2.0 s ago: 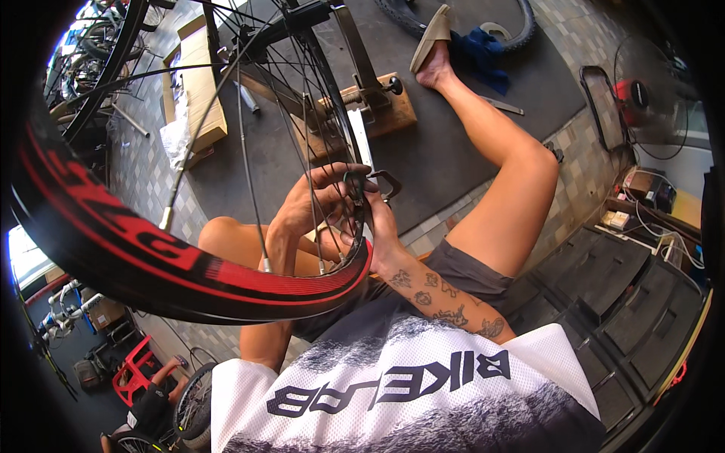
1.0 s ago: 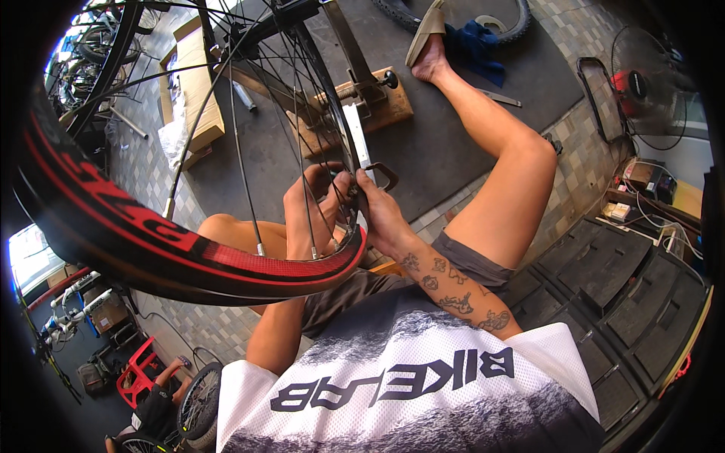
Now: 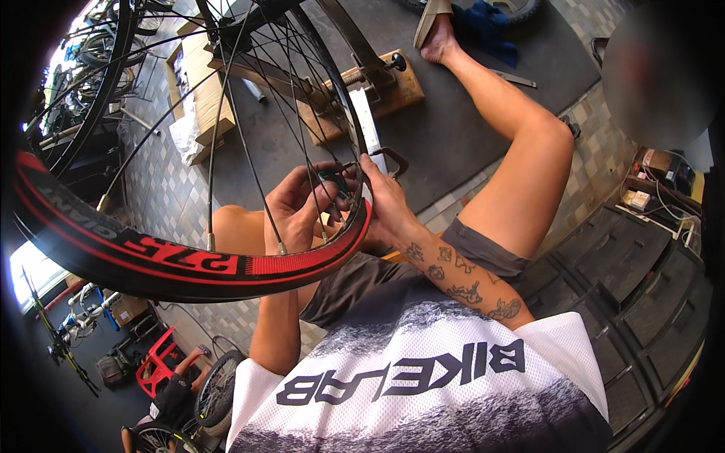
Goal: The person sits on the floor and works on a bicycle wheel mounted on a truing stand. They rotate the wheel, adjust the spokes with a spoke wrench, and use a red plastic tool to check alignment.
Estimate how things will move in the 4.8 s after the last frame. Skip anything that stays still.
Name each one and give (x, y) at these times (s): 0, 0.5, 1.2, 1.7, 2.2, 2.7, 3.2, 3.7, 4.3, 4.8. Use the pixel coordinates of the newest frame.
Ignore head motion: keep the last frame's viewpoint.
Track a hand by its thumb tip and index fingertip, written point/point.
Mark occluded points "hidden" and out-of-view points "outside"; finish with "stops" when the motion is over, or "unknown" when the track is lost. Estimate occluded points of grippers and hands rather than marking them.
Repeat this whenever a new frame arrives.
small green ring spoke wrench: (332, 181) (344, 175) (340, 171) (338, 173) (344, 174) (350, 170) (387, 193) (331, 156) (295, 152) (350, 170)
left hand: (333, 182)/(336, 166) (348, 182)/(347, 169) (358, 170)/(340, 175) (359, 164)/(339, 189) (332, 176)/(357, 158) (352, 176)/(355, 168) (391, 181)/(394, 167) (327, 158)/(332, 159) (292, 154)/(295, 157) (341, 163)/(352, 164)

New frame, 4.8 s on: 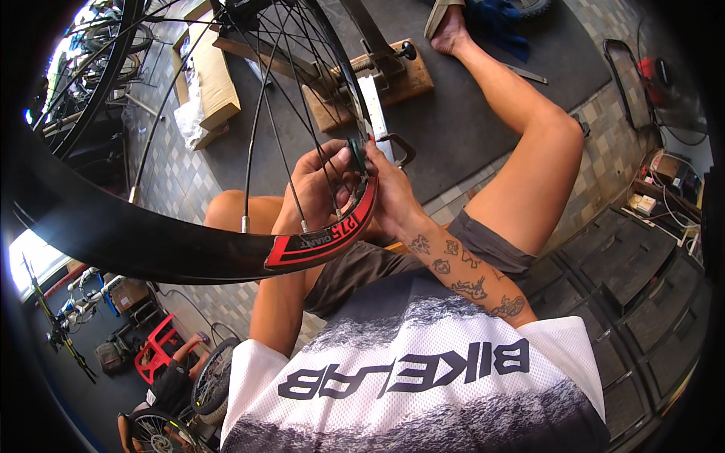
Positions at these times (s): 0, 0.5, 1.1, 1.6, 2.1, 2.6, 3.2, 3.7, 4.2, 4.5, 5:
black and red bicycle wheel: (211, 143) (214, 145) (216, 148) (216, 147) (217, 149) (216, 159) (216, 153) (216, 159) (218, 163) (216, 162) (220, 168)
left hand: (346, 148)/(357, 149) (343, 141)/(363, 144) (347, 137)/(367, 144) (346, 138)/(356, 150) (340, 143)/(346, 158) (347, 144)/(347, 160) (340, 141)/(341, 156) (348, 144)/(347, 157) (346, 144)/(344, 156) (353, 147)/(351, 163) (369, 146)/(344, 155)
right hand: (372, 144)/(350, 160) (370, 145)/(360, 161) (374, 144)/(358, 159) (371, 146)/(352, 159) (372, 144)/(355, 161) (372, 142)/(355, 159) (369, 142)/(354, 160) (374, 138)/(356, 156) (370, 139)/(358, 156) (373, 137)/(357, 153) (374, 133)/(357, 147)

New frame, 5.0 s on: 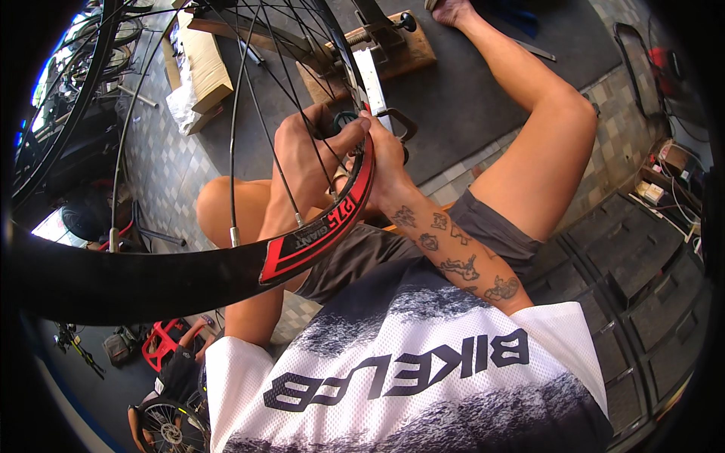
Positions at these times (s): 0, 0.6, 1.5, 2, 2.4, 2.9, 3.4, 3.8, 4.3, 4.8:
black and red bicycle wheel: (206, 154) (206, 156) (198, 140) (206, 130) (208, 135) (206, 139) (203, 141) (205, 144) (206, 142) (203, 134)
small green ring spoke wrench: (346, 122) (350, 126) (347, 127) (381, 96) (350, 136) (344, 135) (343, 131) (348, 130) (350, 132) (344, 127)
left hand: (363, 123)/(337, 133) (339, 128)/(358, 114) (330, 104)/(337, 114) (360, 81)/(348, 57) (352, 76)/(344, 55) (313, 80)/(313, 76) (349, 124)/(339, 134) (347, 123)/(333, 127) (353, 126)/(342, 134) (363, 121)/(355, 120)
right hand: (370, 108)/(352, 124) (369, 112)/(351, 124) (363, 122)/(373, 114) (375, 109)/(378, 97) (357, 147)/(358, 127) (347, 147)/(354, 133) (381, 125)/(365, 146) (371, 132)/(351, 155) (378, 135)/(350, 149) (375, 132)/(344, 140)

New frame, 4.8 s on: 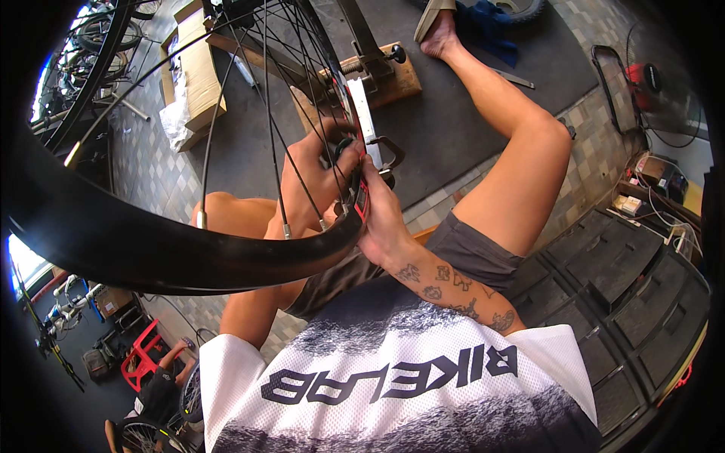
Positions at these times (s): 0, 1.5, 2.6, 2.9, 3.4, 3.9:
left hand: (360, 145)/(351, 144) (343, 144)/(340, 137) (343, 111)/(346, 101) (342, 107)/(346, 97) (348, 122)/(343, 126) (342, 131)/(352, 129)
right hand: (369, 157)/(340, 163) (362, 141)/(366, 139) (355, 141)/(352, 139) (354, 158)/(356, 124) (376, 143)/(373, 142) (369, 150)/(347, 153)

